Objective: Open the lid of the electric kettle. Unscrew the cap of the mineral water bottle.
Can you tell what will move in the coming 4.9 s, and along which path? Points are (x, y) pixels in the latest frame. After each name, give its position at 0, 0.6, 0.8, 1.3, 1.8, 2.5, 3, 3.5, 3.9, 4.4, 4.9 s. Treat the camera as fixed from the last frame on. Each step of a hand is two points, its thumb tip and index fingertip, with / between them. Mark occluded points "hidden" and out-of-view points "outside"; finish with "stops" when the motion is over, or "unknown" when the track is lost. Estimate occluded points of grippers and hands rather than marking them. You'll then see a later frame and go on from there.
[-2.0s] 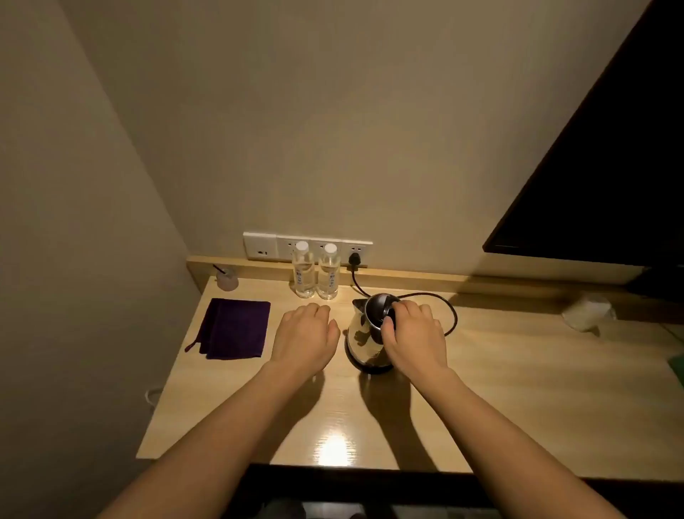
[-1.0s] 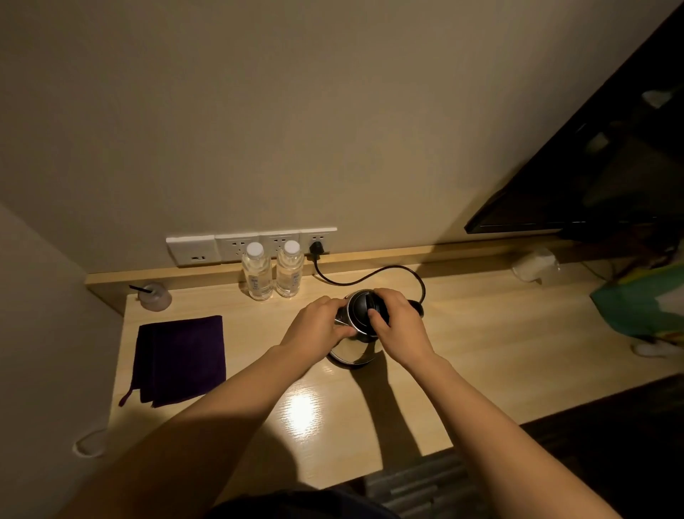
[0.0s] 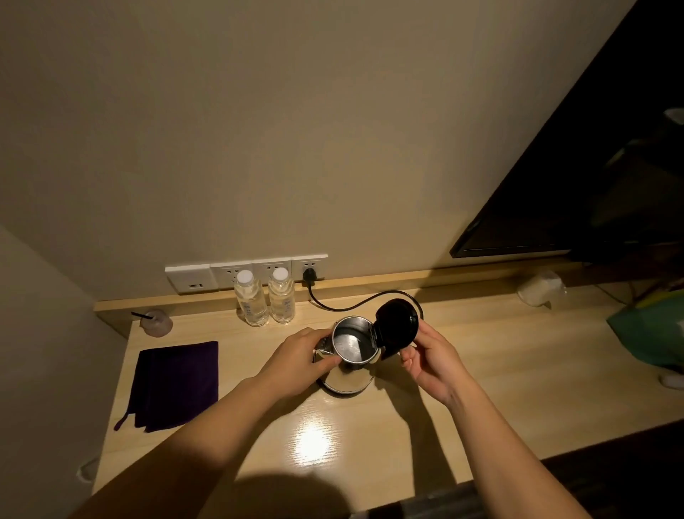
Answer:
clear plastic water bottle: (251, 301) (255, 304) (251, 305) (248, 334) (246, 360) (246, 357) (244, 351) (248, 343) (248, 346) (257, 337) (273, 327)
white bottle cap: (245, 277) (249, 277) (247, 282) (229, 298) (232, 319) (226, 318) (222, 315) (180, 350) (192, 371) stops
left hand: (339, 357)/(334, 328) (252, 282)/(249, 269) (241, 290)/(241, 287) (236, 303)/(230, 293) (251, 315)/(222, 312) (255, 325)/(219, 311) (229, 326)/(233, 301) (190, 359)/(179, 336) (199, 387)/(192, 365) (232, 377)/(223, 315) (284, 327)/(275, 309)
right hand: (405, 331)/(394, 315) (415, 289)/(405, 273) (343, 297)/(334, 279) (225, 347)/(228, 292) (218, 367)/(238, 339) (216, 365)/(235, 333) (212, 361)/(229, 320) (213, 356)/(233, 321) (211, 358)/(232, 323) (218, 350)/(240, 314) (234, 340)/(266, 295)

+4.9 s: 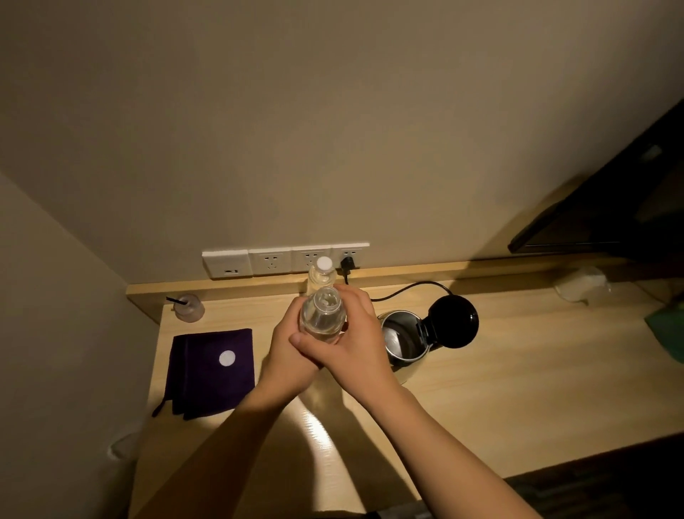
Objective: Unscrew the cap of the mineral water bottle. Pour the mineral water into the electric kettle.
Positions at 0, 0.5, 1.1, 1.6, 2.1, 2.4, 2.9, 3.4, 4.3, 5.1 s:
clear plastic water bottle: (322, 320) (350, 338) (350, 362) (350, 370) (348, 367) (347, 366) (339, 364) stops
left hand: (342, 323)/(331, 303) (368, 364)/(363, 326) (357, 382)/(367, 353) (364, 391)/(368, 362) (371, 385)/(358, 363) (368, 387)/(356, 367) (345, 379)/(355, 364) (347, 379)/(355, 367) (360, 381)/(349, 364) (364, 373)/(356, 368)
right hand: (294, 337)/(323, 288) (418, 392)/(452, 366) (399, 393)/(426, 369) stops

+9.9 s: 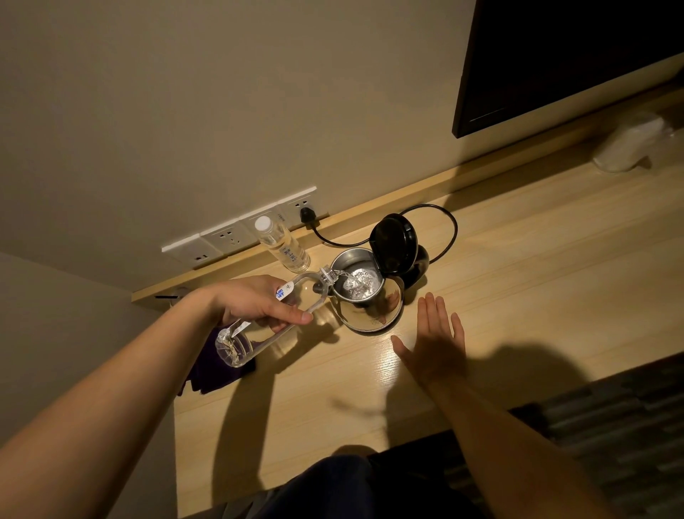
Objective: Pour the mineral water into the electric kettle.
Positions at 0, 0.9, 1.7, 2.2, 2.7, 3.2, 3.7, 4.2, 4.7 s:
clear plastic water bottle: (274, 318) (272, 316) (270, 315) (269, 314) (269, 313) (270, 311) (270, 307) stops
left hand: (311, 320)/(301, 321) (307, 317)/(298, 318) (304, 317)/(295, 317) (306, 315)/(295, 316) (307, 315)/(295, 317) (309, 310)/(297, 311) (310, 312)/(295, 307) (312, 310)/(296, 310) (315, 307)/(289, 308)

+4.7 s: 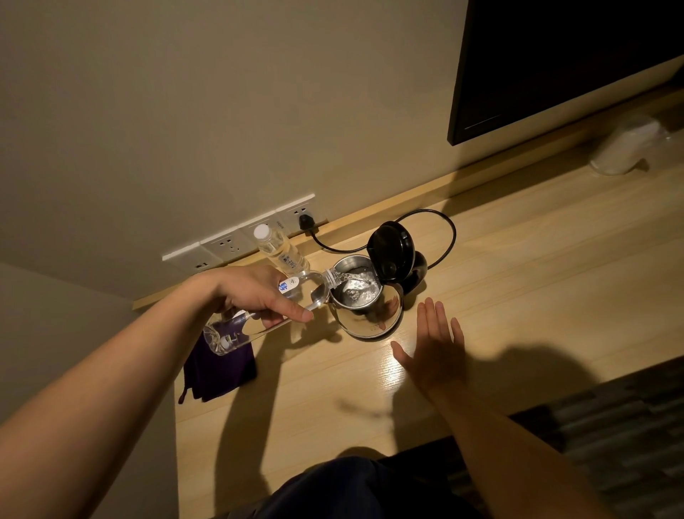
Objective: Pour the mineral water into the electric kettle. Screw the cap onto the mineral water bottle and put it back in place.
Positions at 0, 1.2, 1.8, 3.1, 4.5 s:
clear plastic water bottle: (267, 312) (276, 290) (293, 276) (288, 318) (224, 331)
left hand: (313, 315)/(288, 316) (320, 307)/(290, 299) (333, 299)/(290, 289) (314, 320)/(303, 306) (226, 342)/(226, 335)
right hand: (394, 344)/(425, 307) (395, 348)/(425, 311) (396, 346)/(424, 310) (394, 330)/(397, 317) (217, 330)/(223, 303)

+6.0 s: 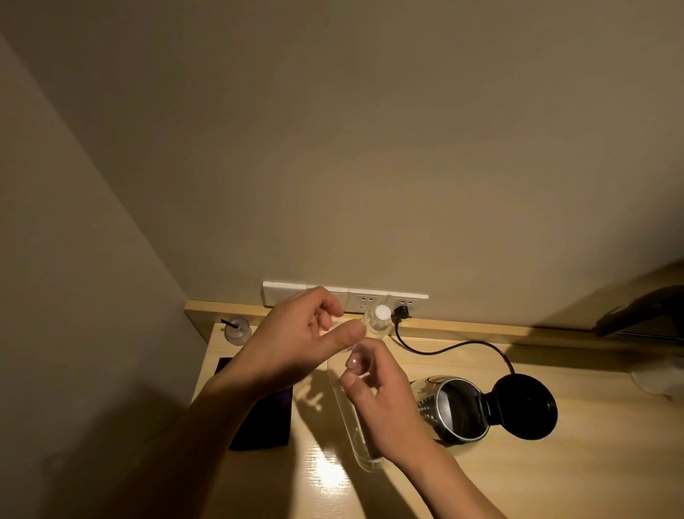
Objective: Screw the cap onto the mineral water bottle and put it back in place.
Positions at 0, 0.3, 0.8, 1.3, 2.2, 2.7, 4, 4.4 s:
clear plastic water bottle: (351, 407) (354, 417) (357, 420) (373, 444) (344, 335) stops
white bottle cap: hidden (336, 336) (343, 331) (348, 317) (353, 298) (344, 308) stops
left hand: (361, 327)/(346, 317) (371, 335)/(339, 340) (379, 316)/(318, 349) (389, 331)/(341, 364) (346, 361)/(341, 321) (346, 352)/(340, 321) (392, 388)/(395, 379) (429, 384)/(436, 391)
right hand: (342, 374)/(341, 349) (338, 382)/(335, 362) (339, 376)/(341, 356) (340, 388)/(334, 381) (331, 331)/(349, 289) (340, 314)/(341, 299) (504, 384)/(525, 343) (510, 418)/(517, 375)

